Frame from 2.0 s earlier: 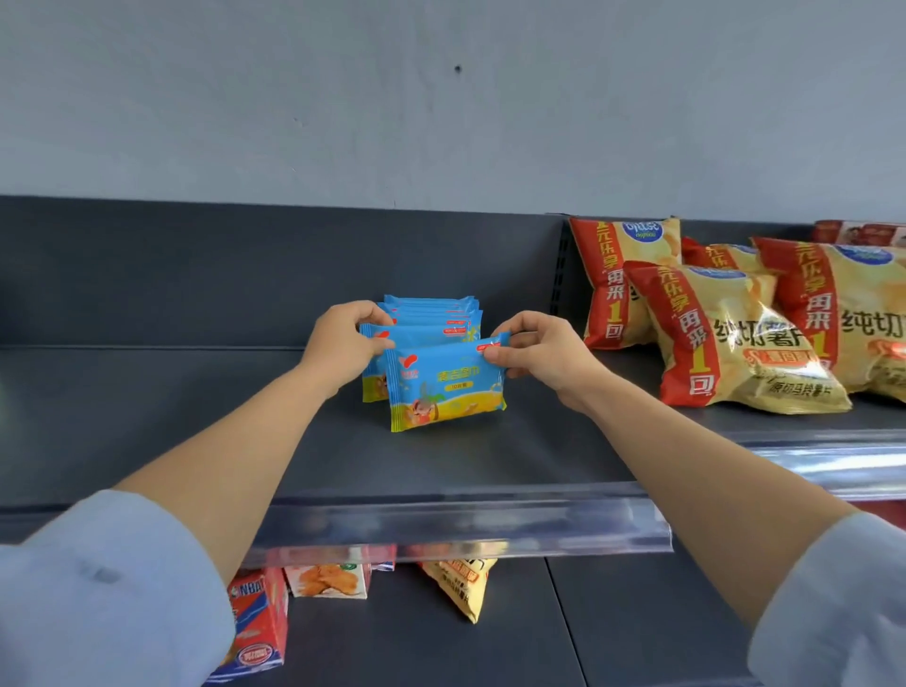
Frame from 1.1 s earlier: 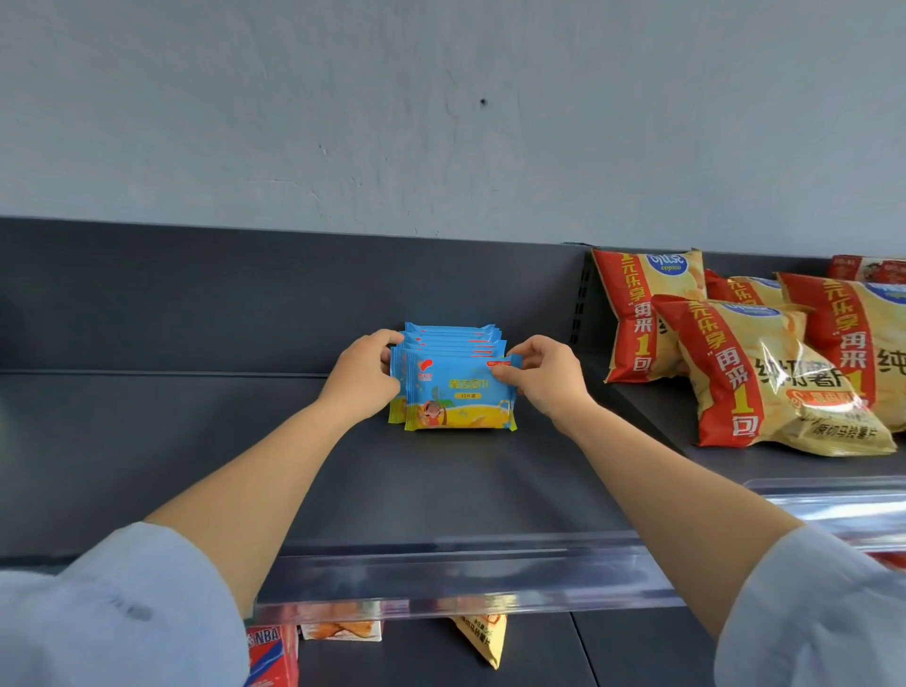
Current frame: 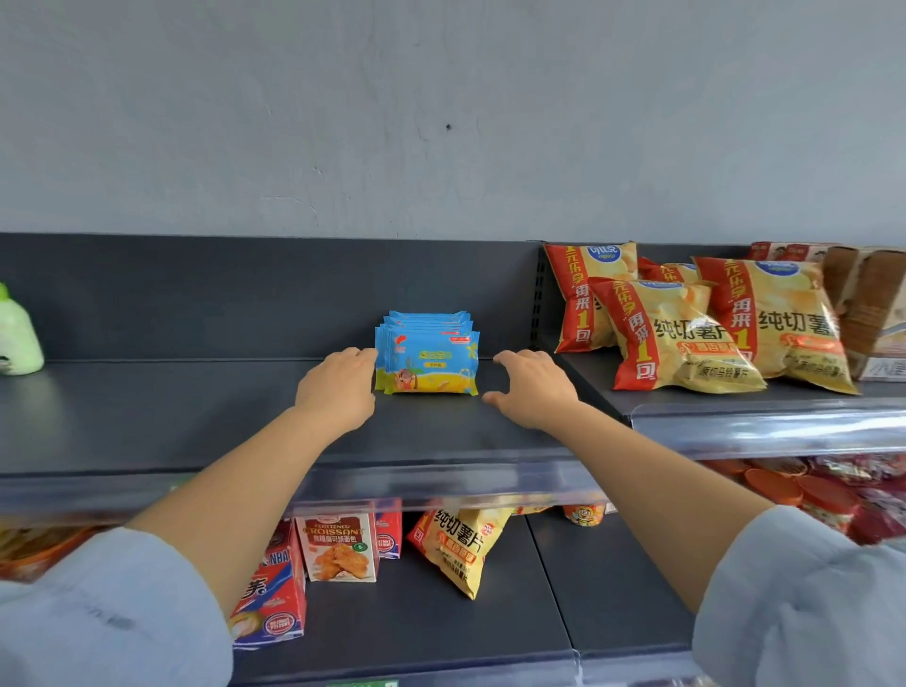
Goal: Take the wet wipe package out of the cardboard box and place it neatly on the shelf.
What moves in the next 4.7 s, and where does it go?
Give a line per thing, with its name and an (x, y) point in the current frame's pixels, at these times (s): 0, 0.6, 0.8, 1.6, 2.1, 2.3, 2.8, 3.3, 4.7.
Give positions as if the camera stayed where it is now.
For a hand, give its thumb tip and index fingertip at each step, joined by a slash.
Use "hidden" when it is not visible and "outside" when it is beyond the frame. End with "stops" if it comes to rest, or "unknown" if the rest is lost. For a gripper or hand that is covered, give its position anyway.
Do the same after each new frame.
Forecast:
left hand: (366, 389)/(368, 358) (381, 538)/(378, 482) (428, 633)/(426, 570) outside outside outside outside outside outside
right hand: (483, 390)/(497, 354) (553, 566)/(573, 504) (613, 684)/(628, 603) outside outside outside outside outside outside

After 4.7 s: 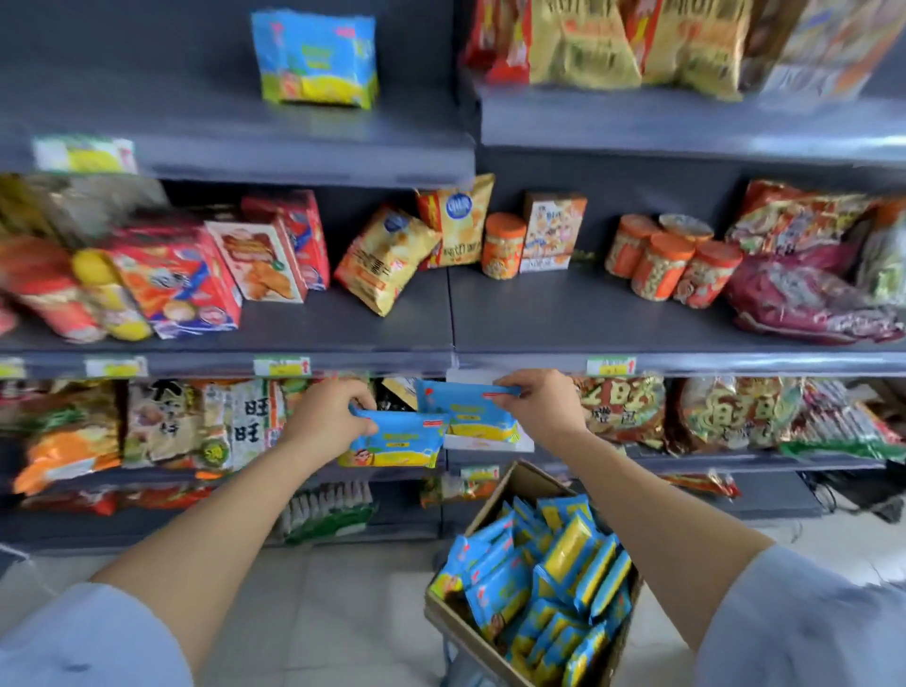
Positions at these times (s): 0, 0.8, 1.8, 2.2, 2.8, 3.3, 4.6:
blue and yellow wet wipe pack: (392, 439) (126, 224) (259, 52) (281, 70) (313, 74) (316, 76) (312, 69)
blue and yellow wet wipe pack: (470, 409) (237, 160) (334, 50) (340, 53) (341, 40) (344, 39) hidden
left hand: (375, 421)/(372, 412) (117, 194)/(96, 177) (226, 34)/(219, 22) (250, 48)/(246, 37) (284, 66)/(274, 24) (289, 86)/(271, 17) (294, 244)/(291, 194)
right hand: (494, 393)/(496, 382) (277, 135)/(285, 117) (342, 41)/(347, 25) (352, 55)/(360, 40) (375, 33)/(366, 37) (376, 48)/(369, 29) (437, 252)/(450, 231)

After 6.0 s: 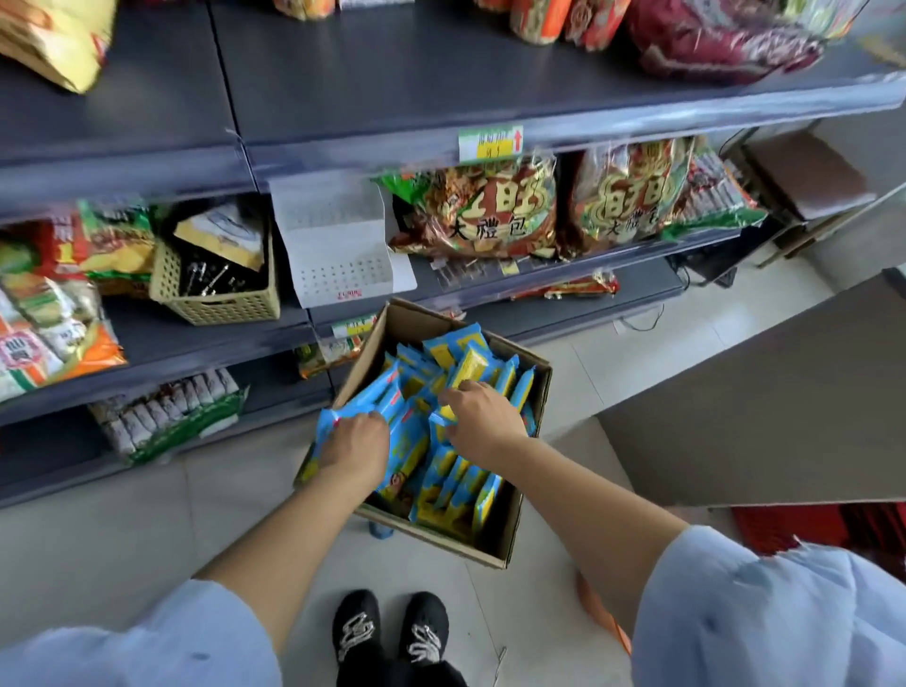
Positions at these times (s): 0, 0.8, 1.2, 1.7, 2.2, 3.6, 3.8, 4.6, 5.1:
blue and yellow wet wipe pack: (368, 404) (382, 374) (361, 370) (153, 186) hidden hidden hidden hidden hidden
blue and yellow wet wipe pack: (403, 446) (385, 470) (384, 449) (308, 300) hidden hidden hidden outside outside
left hand: (368, 444)/(370, 425) (365, 380)/(361, 359) (336, 368)/(341, 334) (74, 155)/(84, 124) unknown
right hand: (450, 417)/(442, 391) (408, 436)/(391, 424) (409, 425)/(398, 409) (343, 265)/(340, 235) unknown

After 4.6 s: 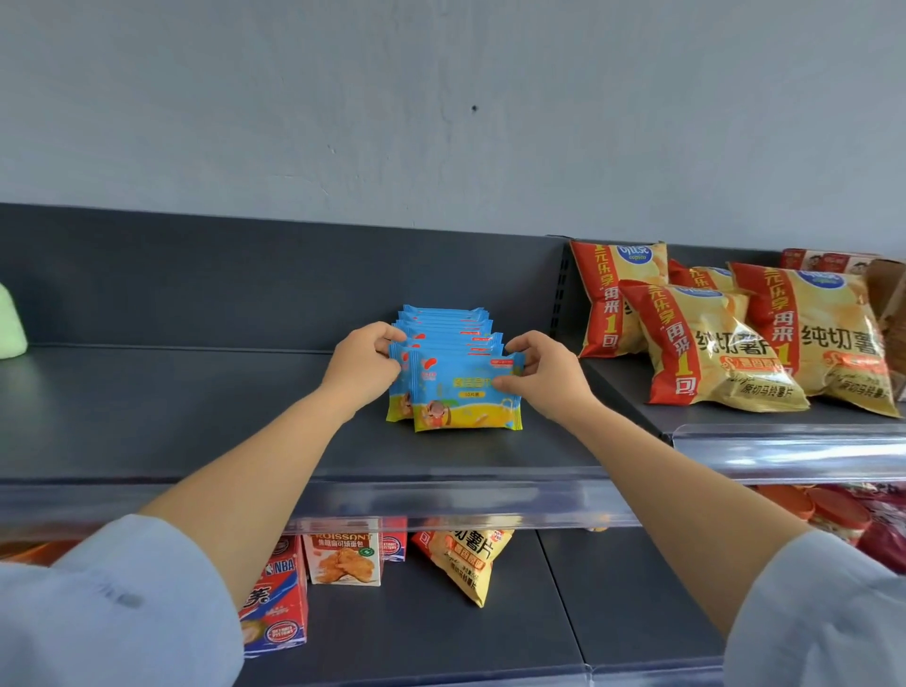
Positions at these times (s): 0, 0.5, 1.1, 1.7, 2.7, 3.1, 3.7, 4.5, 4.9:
blue and yellow wet wipe pack: (422, 354) (422, 357) (441, 351) hidden hidden hidden hidden hidden hidden
left hand: (391, 362)/(403, 337) (396, 378)/(404, 334) (400, 396)/(404, 345) (523, 517)/(521, 456) outside outside outside outside outside
right hand: (494, 379)/(507, 350) (485, 400)/(509, 349) (510, 420)/(533, 354) (675, 572)/(676, 500) outside outside outside outside outside

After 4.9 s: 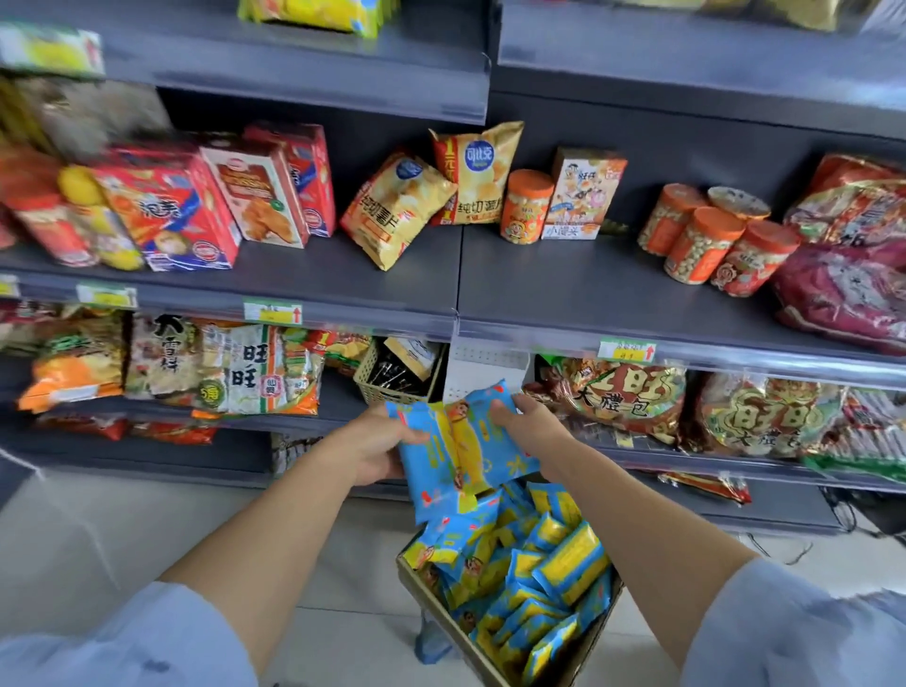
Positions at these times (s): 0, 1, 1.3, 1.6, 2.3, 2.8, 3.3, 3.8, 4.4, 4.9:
blue and yellow wet wipe pack: (437, 458) (24, 253) outside outside outside outside outside outside outside outside
blue and yellow wet wipe pack: (495, 436) (114, 198) outside outside outside outside outside outside outside hidden
left hand: (425, 443)/(431, 429) outside/(9, 198) outside outside outside outside outside outside outside outside
right hand: (492, 395)/(506, 392) (162, 200)/(181, 168) (33, 20)/outside outside outside outside outside outside outside outside

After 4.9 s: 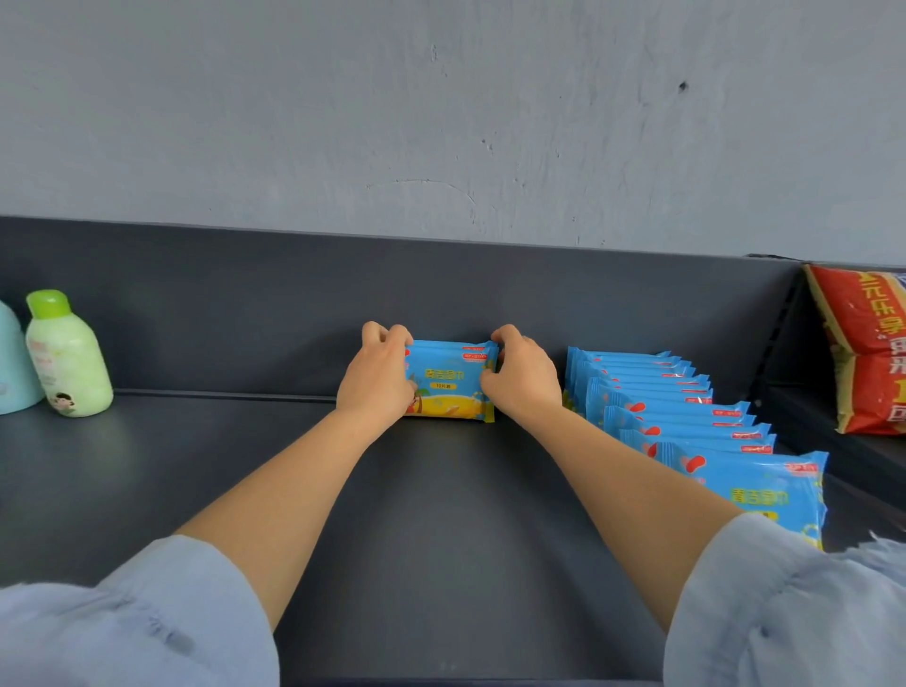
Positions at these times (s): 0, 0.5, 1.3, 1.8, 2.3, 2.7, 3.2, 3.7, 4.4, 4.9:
left hand: (410, 378)/(405, 342) (405, 398)/(401, 330) (441, 542)/(418, 452) outside outside outside outside outside outside outside
right hand: (489, 368)/(495, 333) (488, 389)/(494, 341) (616, 527)/(596, 450) outside outside outside outside outside outside outside

